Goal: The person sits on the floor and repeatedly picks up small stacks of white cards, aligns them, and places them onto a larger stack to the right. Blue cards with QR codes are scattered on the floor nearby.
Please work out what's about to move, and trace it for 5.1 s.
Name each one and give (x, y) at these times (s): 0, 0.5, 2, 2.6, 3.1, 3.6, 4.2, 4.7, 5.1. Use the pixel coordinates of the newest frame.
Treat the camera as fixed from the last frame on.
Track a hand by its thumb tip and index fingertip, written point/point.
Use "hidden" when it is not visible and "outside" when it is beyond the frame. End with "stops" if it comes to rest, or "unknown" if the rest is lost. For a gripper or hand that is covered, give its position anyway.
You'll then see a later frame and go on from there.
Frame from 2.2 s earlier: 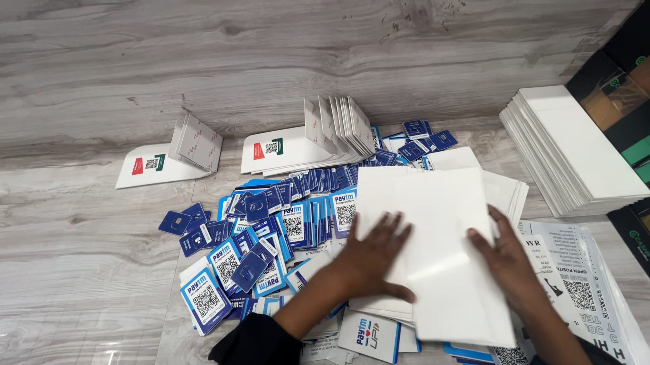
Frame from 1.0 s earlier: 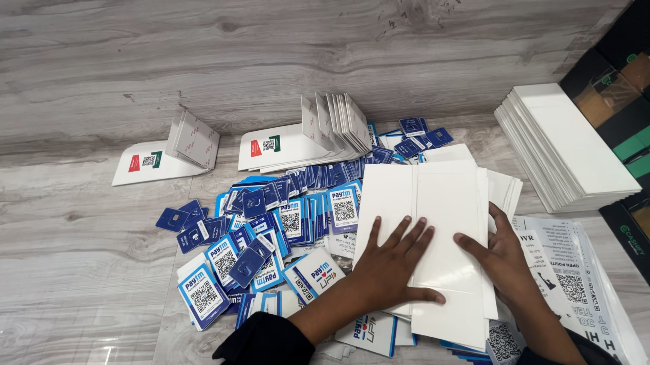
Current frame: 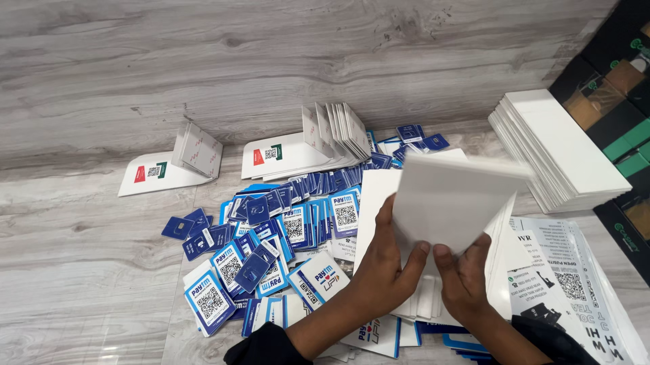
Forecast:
small stack of white cards: (454, 203) (443, 207) (575, 155) (563, 136) (568, 140) stops
small stack of white cards: hidden hidden hidden hidden hidden (383, 240) (335, 246) (336, 247) (347, 252)
left hand: (424, 247)/(396, 191) (412, 235)/(395, 203) (427, 269)/(431, 235) (430, 275)/(446, 244) (420, 258)/(406, 214) (373, 224)/(355, 197) (314, 237)/(309, 215) (327, 250)/(311, 216) (341, 254)/(320, 222)
right hand: (440, 246)/(457, 222) (428, 238)/(440, 207) (567, 220)/(616, 197) (566, 182)/(583, 172) (459, 222)/(466, 205) (391, 278)/(392, 242) (393, 275)/(397, 237) (393, 283)/(379, 248) (388, 285)/(391, 238)

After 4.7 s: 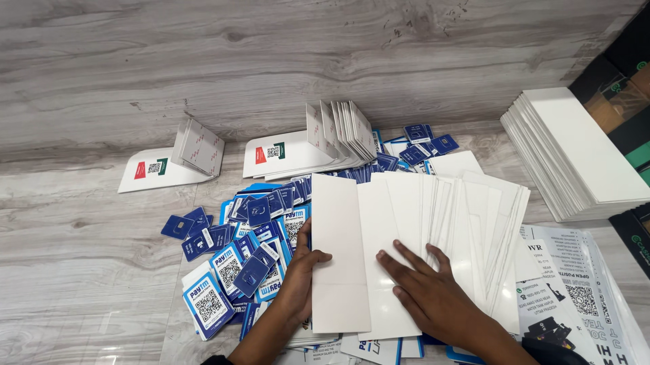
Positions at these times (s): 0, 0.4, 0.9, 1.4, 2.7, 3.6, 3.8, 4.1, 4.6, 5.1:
small stack of white cards: (338, 253) (350, 260) (352, 270) (355, 269) (408, 214) (360, 194) (490, 163) (608, 173) (588, 142) (577, 132)
left hand: (328, 258)/(312, 220) (343, 263)/(322, 227) (344, 267)/(324, 230) (349, 269)/(326, 231) (396, 241)/(366, 182) (367, 221)/(332, 185) (406, 260)/(405, 218) (413, 286)/(426, 259) stops
right hand: (397, 292)/(383, 255) (392, 295)/(396, 246) (393, 294)/(400, 240) (392, 295)/(402, 238) (413, 240)/(424, 208) (403, 264)/(433, 201) (492, 242)/(529, 192) (586, 232)/(640, 208) (575, 200)/(616, 185) (566, 178)/(610, 160)

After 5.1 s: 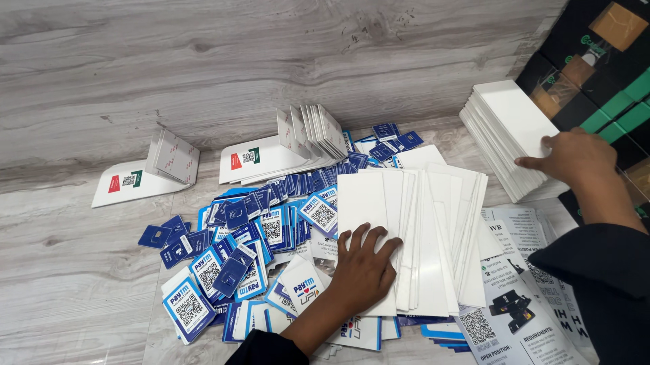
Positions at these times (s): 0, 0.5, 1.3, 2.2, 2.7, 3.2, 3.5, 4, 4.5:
small stack of white cards: (518, 122) (528, 131) stops
small stack of white cards: hidden hidden (439, 250) (449, 259) (447, 261) (439, 261) (442, 258) (498, 212) (442, 172)
left hand: (387, 268)/(396, 242) (396, 288)/(374, 232) (429, 289)/(411, 231) (371, 278)/(359, 222) (365, 281)/(359, 223) (372, 288)/(365, 226) (420, 297)/(405, 232) (405, 265)/(389, 215) (396, 243)/(355, 186)
right hand: (514, 164)/(549, 146) (408, 253)/(422, 231) (440, 238)/(464, 199) (452, 225)/(470, 197) (452, 228)/(470, 200) (449, 232)/(464, 203) (437, 237)/(462, 202) (496, 203)/(536, 166) (415, 214)/(459, 178)

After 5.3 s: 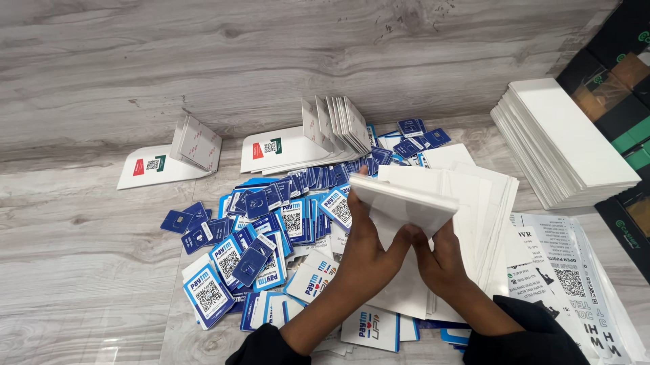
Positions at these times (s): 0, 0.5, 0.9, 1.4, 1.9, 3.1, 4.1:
small stack of white cards: (403, 206) (390, 177) (381, 174) (353, 216) (355, 210) (567, 123) (568, 118)
left hand: (411, 229)/(363, 173) (384, 201)/(365, 184) (392, 208)/(369, 182) (348, 291)/(347, 168) (329, 230)/(296, 141) (435, 284)/(433, 235) (434, 283)/(430, 239)
right hand: (413, 231)/(419, 205) (397, 228)/(422, 190) (377, 260)/(415, 187) (383, 281)/(383, 204) (399, 283)/(397, 210) (569, 173)/(605, 156) (581, 130)/(610, 123)

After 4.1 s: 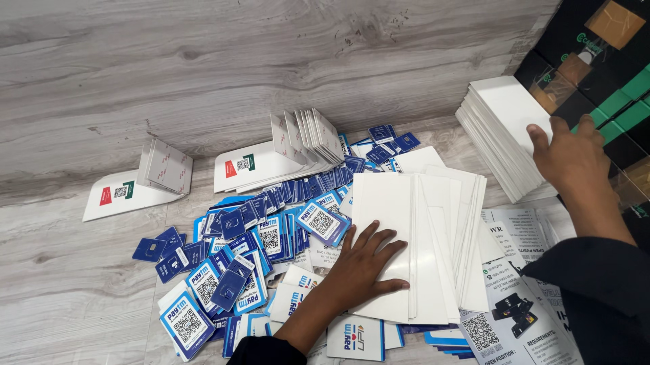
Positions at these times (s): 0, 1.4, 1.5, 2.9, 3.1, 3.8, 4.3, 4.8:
small stack of white cards: (518, 120) (538, 123) (537, 120) (543, 122) stops
small stack of white cards: hidden hidden hidden (445, 232) (447, 233) (461, 221) (456, 232) (460, 240)
left hand: (410, 290)/(403, 245) (408, 288)/(402, 243) (407, 287)/(401, 243) (443, 316)/(440, 253) (438, 311)/(442, 239) (400, 303)/(404, 238) (450, 314)/(435, 236) (412, 307)/(399, 227)
right hand: (532, 129)/(558, 121) (489, 111)/(522, 96) (485, 108)/(521, 89) (440, 237)/(460, 210) (440, 240)/(459, 205) (476, 231)/(489, 196) (453, 235)/(474, 206) (460, 228)/(473, 207)

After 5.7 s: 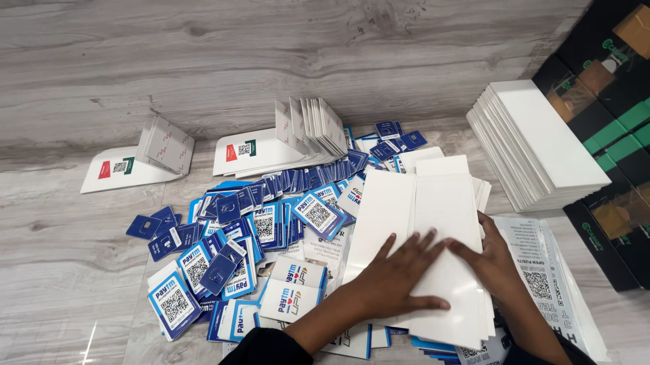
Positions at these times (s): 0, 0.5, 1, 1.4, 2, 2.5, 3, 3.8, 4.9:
small stack of white cards: (449, 253) (530, 219) (510, 233) (473, 195) (502, 211) (577, 171) (548, 132) stops
left hand: (444, 308)/(439, 239) (461, 286)/(439, 213) (428, 257)/(434, 217) (415, 247)/(416, 217) (429, 269)/(443, 236) (418, 268)/(430, 241) (414, 269)/(425, 253) (374, 286)/(368, 231) (444, 324)/(440, 246)
right hand: (448, 243)/(468, 214) (499, 253)/(525, 235) (479, 262)/(513, 231) (416, 266)/(469, 215) (414, 271)/(465, 217) (553, 228)/(608, 208) (538, 183)/(577, 166) (423, 250)/(436, 234) (445, 241)/(463, 210)

